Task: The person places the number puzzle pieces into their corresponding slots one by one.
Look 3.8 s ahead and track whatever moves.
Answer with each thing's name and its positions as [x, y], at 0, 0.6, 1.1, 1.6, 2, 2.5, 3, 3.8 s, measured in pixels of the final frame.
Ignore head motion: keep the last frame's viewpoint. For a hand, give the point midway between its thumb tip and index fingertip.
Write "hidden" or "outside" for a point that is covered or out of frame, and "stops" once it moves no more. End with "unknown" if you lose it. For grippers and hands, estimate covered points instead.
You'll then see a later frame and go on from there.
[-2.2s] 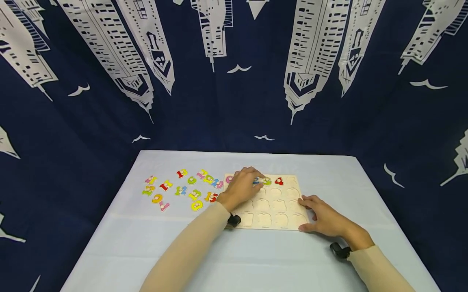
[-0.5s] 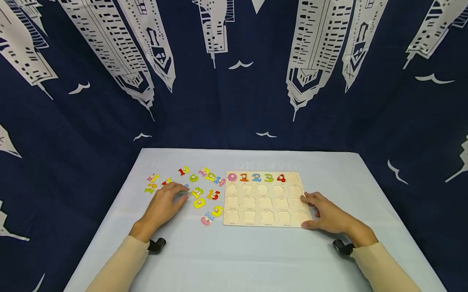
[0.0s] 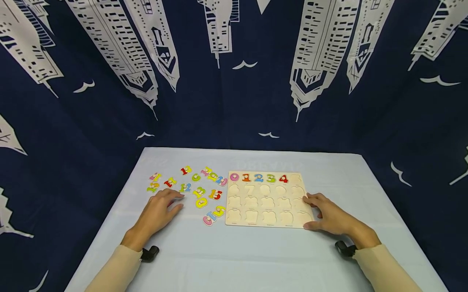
left hand: [187, 201] [171, 200] [160, 193] [168, 191] [191, 197] [205, 202] [217, 207] [224, 210]

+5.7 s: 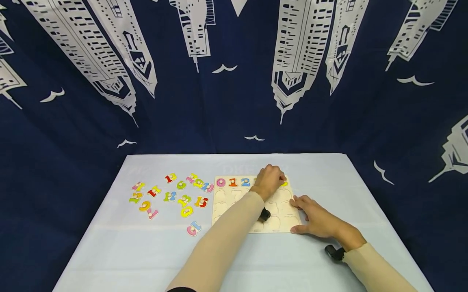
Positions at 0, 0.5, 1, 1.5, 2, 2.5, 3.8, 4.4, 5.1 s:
orange number 6 piece: [145, 206] [145, 206] [145, 206] [145, 206] [144, 207] [144, 207] [193, 197] [220, 197] [221, 196]
left hand: [290, 180] [288, 185] [250, 180] [201, 186] [156, 200] [151, 205] [200, 194] [227, 196] [226, 194]

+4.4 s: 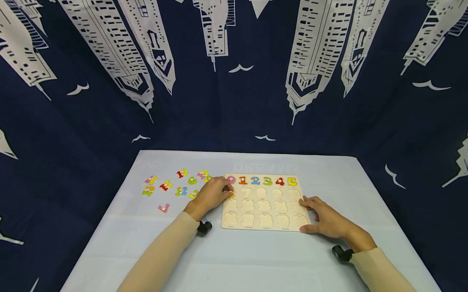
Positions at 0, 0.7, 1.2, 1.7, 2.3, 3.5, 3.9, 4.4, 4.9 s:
pink number 7 piece: [164, 208] [164, 208] [164, 208] [164, 208] hidden [168, 208] [184, 204] [216, 196] [242, 192]
left hand: [237, 193] [236, 191] [237, 193] [223, 194] [180, 204] [176, 209] [192, 205] [223, 196] [249, 193]

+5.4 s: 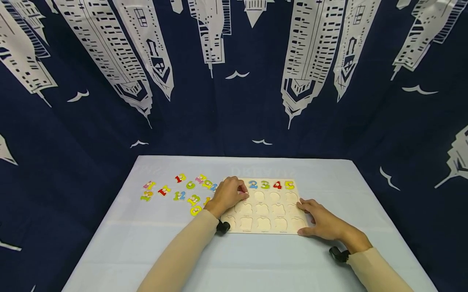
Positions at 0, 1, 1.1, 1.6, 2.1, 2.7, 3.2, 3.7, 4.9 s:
yellow number 8 piece: [196, 210] hidden hidden [198, 210] [197, 211] [203, 205] [228, 198] [255, 197] [260, 196]
left hand: [252, 195] [236, 197] [230, 198] [206, 208] [202, 211] [209, 206] [232, 198] [260, 195] [264, 195]

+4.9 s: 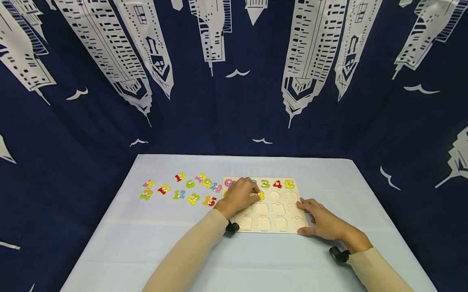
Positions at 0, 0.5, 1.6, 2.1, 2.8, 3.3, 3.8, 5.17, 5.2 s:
green number 9 piece: [190, 184] [190, 184] [191, 187] [192, 188] [220, 185] [254, 191] [276, 196] stops
left hand: [264, 194] [245, 187] [196, 186] [196, 188] [225, 186] [259, 191] [280, 195] [272, 196] [270, 196]

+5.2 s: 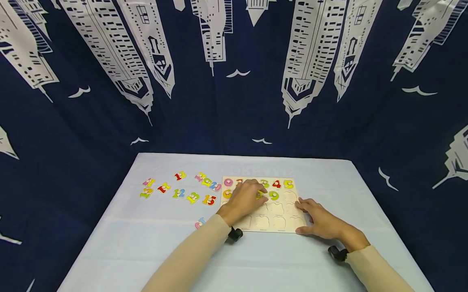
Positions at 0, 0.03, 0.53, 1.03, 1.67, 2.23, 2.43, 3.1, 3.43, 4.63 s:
blue and pink number 10 piece: [199, 223] [199, 223] [199, 223] [199, 223] [202, 226] [211, 215] [221, 210] [258, 194] [274, 195] [293, 196]
left hand: [271, 195] [270, 195] [226, 188] [203, 204] [206, 228] [216, 216] [226, 211] [264, 196] [281, 195] [299, 196]

